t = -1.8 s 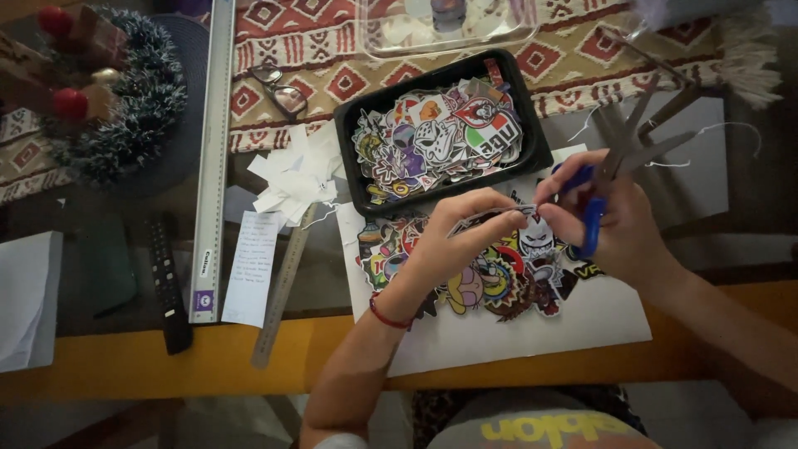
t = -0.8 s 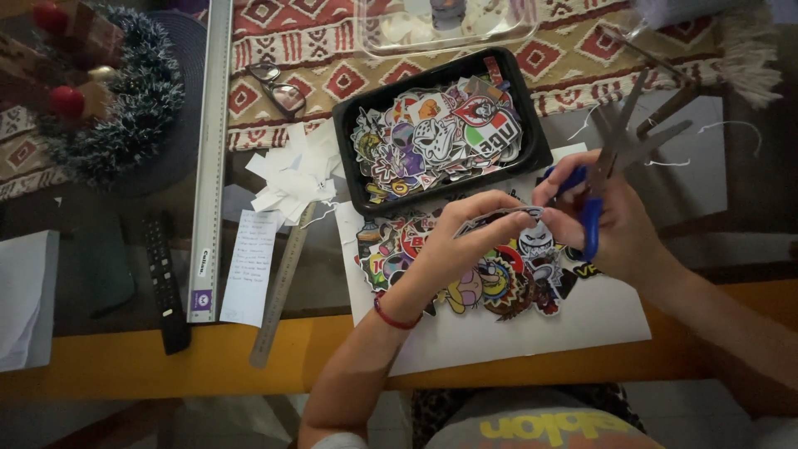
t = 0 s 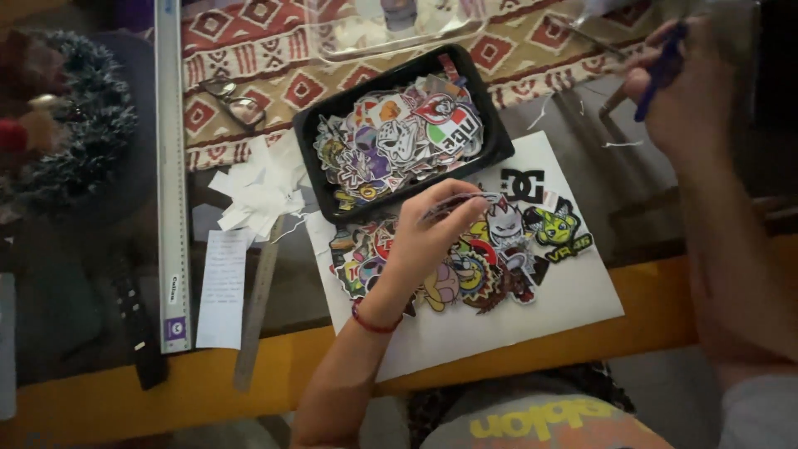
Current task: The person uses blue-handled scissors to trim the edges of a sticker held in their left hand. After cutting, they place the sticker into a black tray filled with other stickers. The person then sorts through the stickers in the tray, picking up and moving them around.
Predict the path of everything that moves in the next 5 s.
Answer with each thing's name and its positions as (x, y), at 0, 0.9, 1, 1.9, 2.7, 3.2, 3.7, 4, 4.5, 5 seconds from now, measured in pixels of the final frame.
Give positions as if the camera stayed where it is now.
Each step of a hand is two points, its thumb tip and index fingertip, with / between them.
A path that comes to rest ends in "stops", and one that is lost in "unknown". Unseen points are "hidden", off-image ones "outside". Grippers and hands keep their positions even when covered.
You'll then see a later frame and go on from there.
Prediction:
blue-handled scissors: (638, 60) (537, 170) (535, 171) (479, 218) (480, 216) (478, 213) (481, 205) (479, 209) (476, 215) (505, 178)
long dark sticker with white border: (464, 198) (458, 203) (464, 191) (432, 153) (420, 157) (423, 163) (425, 158) (418, 158) (436, 169) (463, 186)
left hand: (483, 203)/(485, 205) (491, 211)/(491, 203) (492, 208)/(489, 205) (447, 182)/(451, 188) (455, 188)/(454, 197) (453, 188)/(454, 199) (454, 189)/(456, 200) (447, 190)/(450, 205) (451, 200)/(454, 211) (471, 220)/(472, 233)
right hand: (633, 80)/(656, 43) (498, 201)/(503, 175) (496, 205)/(500, 178) (459, 267)/(467, 244) (461, 266)/(469, 234) (462, 265)/(473, 242) (468, 252)/(484, 243) (465, 262)/(479, 242) (466, 268)/(478, 249) (485, 215)/(486, 209)

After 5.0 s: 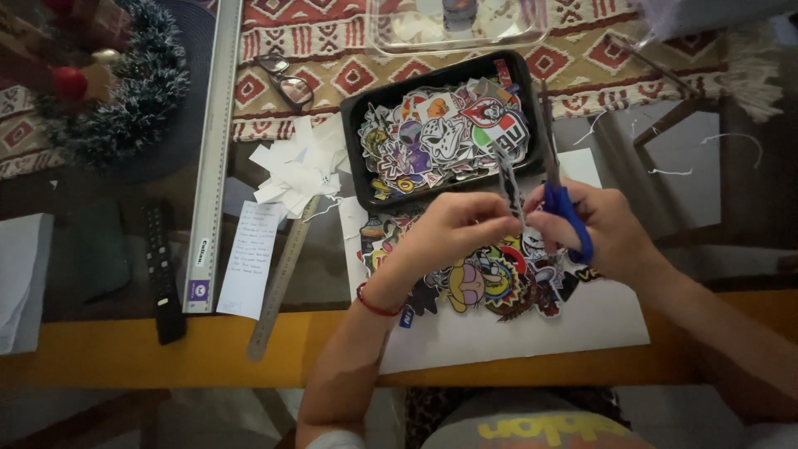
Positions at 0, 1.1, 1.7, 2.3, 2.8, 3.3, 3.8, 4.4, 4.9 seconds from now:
blue-handled scissors: (554, 187) (531, 209) (521, 219) (522, 223) (521, 222) (522, 222) (523, 223) (528, 220) (531, 221)
long dark sticker with white border: (510, 190) (514, 204) (499, 209) (496, 219) (487, 225) (487, 224) (490, 222) (500, 225) (515, 220)
left hand: (515, 223)/(513, 236) (507, 199)/(510, 197) (496, 195)/(498, 196) (496, 199)/(498, 201) (492, 203)/(488, 210) (489, 201)/(485, 209) (491, 201)/(483, 209) (503, 201)/(504, 204) (503, 193)/(504, 193)
right hand: (527, 221)/(528, 215) (509, 243)/(518, 241) (502, 263)/(515, 247) (512, 270)/(524, 255) (528, 277)/(525, 256) (531, 282)/(531, 260) (524, 278)/(528, 256) (521, 268)/(532, 256) (510, 267)/(529, 259)

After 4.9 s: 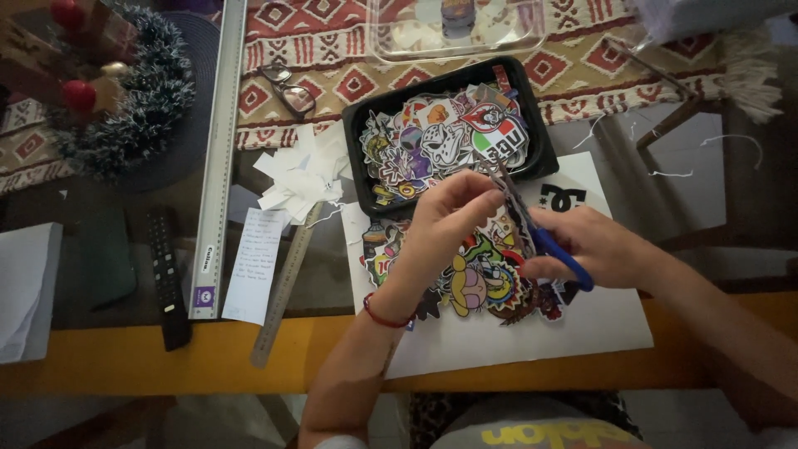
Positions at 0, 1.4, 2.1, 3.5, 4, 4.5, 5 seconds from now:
blue-handled scissors: (530, 223) (531, 221) (525, 220) (547, 196) (560, 187) (523, 222) (522, 222)
long dark sticker with white border: (514, 222) (524, 218) (536, 211) (521, 225) (526, 223) (509, 226) (509, 230)
left hand: (501, 196)/(503, 195) (500, 193)/(499, 187) (506, 200)/(507, 198) (514, 234)/(514, 231) (521, 210)/(528, 213) (503, 204)/(503, 209) (503, 203)/(505, 208)
right hand: (510, 269)/(529, 261) (513, 260)/(528, 257) (510, 261)/(533, 262) (522, 231)/(534, 239) (527, 218)/(530, 218) (503, 269)/(520, 253) (506, 273)/(521, 256)

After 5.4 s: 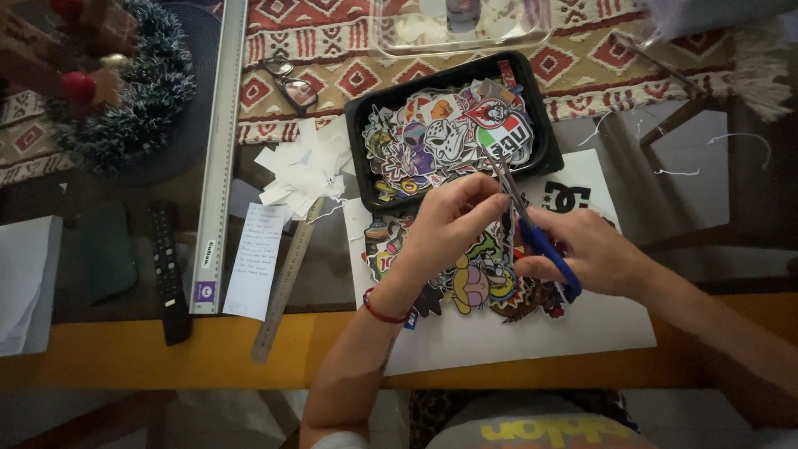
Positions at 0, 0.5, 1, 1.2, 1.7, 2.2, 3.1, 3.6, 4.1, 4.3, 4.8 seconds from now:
blue-handled scissors: (524, 218) (524, 218) (524, 218) (536, 207) (689, 108) (606, 131) (621, 117) (696, 93) (700, 122) (695, 127) (692, 124)
long dark sticker with white border: (511, 229) (510, 230) (511, 230) (510, 231) (458, 246) (468, 243) (475, 237) (469, 247) stops
left hand: (506, 200)/(506, 205) (505, 205)/(507, 211) (506, 208)/(508, 212) (508, 209)/(510, 211) (479, 228)/(474, 231) (480, 230)/(481, 224) (498, 200)/(495, 194) (534, 183)/(546, 181) (600, 86)/(684, 71) (614, 100)/(653, 102) (601, 62)/(605, 64)
right hand: (508, 272)/(528, 261) (506, 268)/(530, 259) (505, 264)/(527, 261) (517, 250)/(531, 250) (644, 112)/(658, 105) (569, 172)/(571, 156) (602, 146)/(636, 106) (654, 102)/(686, 95) (673, 157)/(739, 136) (668, 167)/(738, 137) (677, 157)/(734, 115)

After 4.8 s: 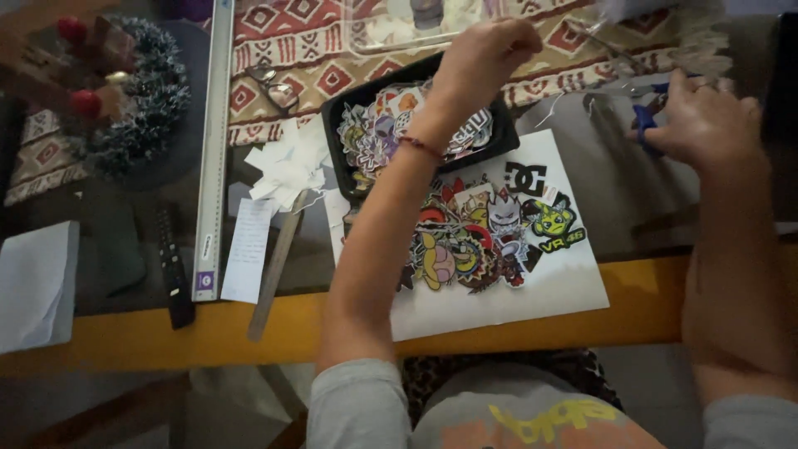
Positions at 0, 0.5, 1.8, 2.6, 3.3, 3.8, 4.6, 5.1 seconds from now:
blue-handled scissors: (637, 100) (643, 104) (542, 108) stops
red and white spade sticker: (447, 101) (447, 101) (447, 101) (442, 109) (427, 111) (375, 173) (406, 228) (408, 230)
left hand: (533, 49)/(537, 50) (591, 29)/(587, 35) (354, 161)/(358, 148) (371, 165)/(372, 154) (369, 165)/(372, 155) (370, 171)/(377, 175) (416, 217)/(416, 213) (416, 215)/(418, 210)
right hand: (625, 132)/(676, 89) (635, 152)/(669, 101) (468, 97)/(469, 78) (443, 125)/(444, 94) (444, 99)/(442, 90) (417, 126)/(415, 118) (442, 153)/(447, 142) (569, 48)/(582, 48)

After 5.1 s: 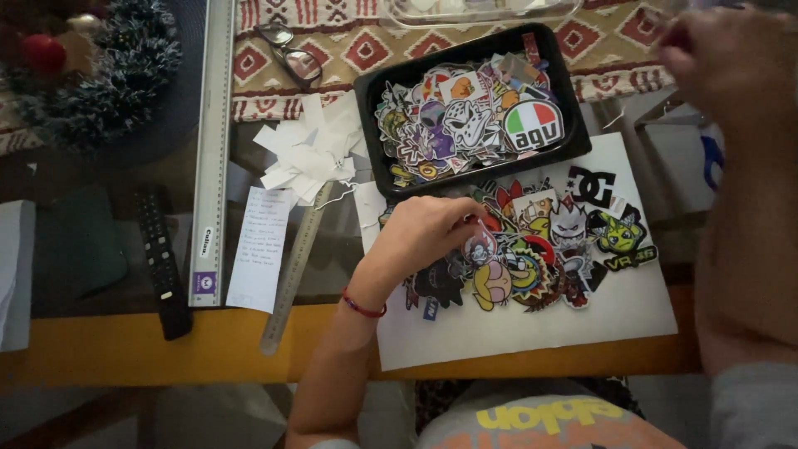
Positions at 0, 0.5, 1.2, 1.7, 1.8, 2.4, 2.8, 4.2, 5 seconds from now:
round AGV logo sticker: (534, 126) (535, 124) (539, 116) (490, 225) stops
white hockey mask sticker: (465, 123) (465, 123) (465, 123) (465, 123) (465, 123) (490, 91) (543, 159) (534, 196) (534, 196)
small pale sticker: hidden hidden hidden hidden hidden hidden (538, 117) (526, 155) hidden
left hand: (480, 226)/(481, 220) (477, 208)/(478, 202) (454, 180)/(455, 167) (445, 173)/(447, 163) (440, 169)/(440, 159) (434, 166)/(434, 155) (419, 158)/(419, 146) (424, 160)/(425, 149) (414, 157)/(415, 145)
right hand: (656, 44)/(668, 46) (533, 140)/(537, 86) (554, 101)/(548, 90) (507, 116)/(503, 105) (483, 125)/(482, 97) (505, 105)/(503, 78) (569, 152)/(544, 145) (532, 141)/(534, 136) (460, 144)/(460, 96)

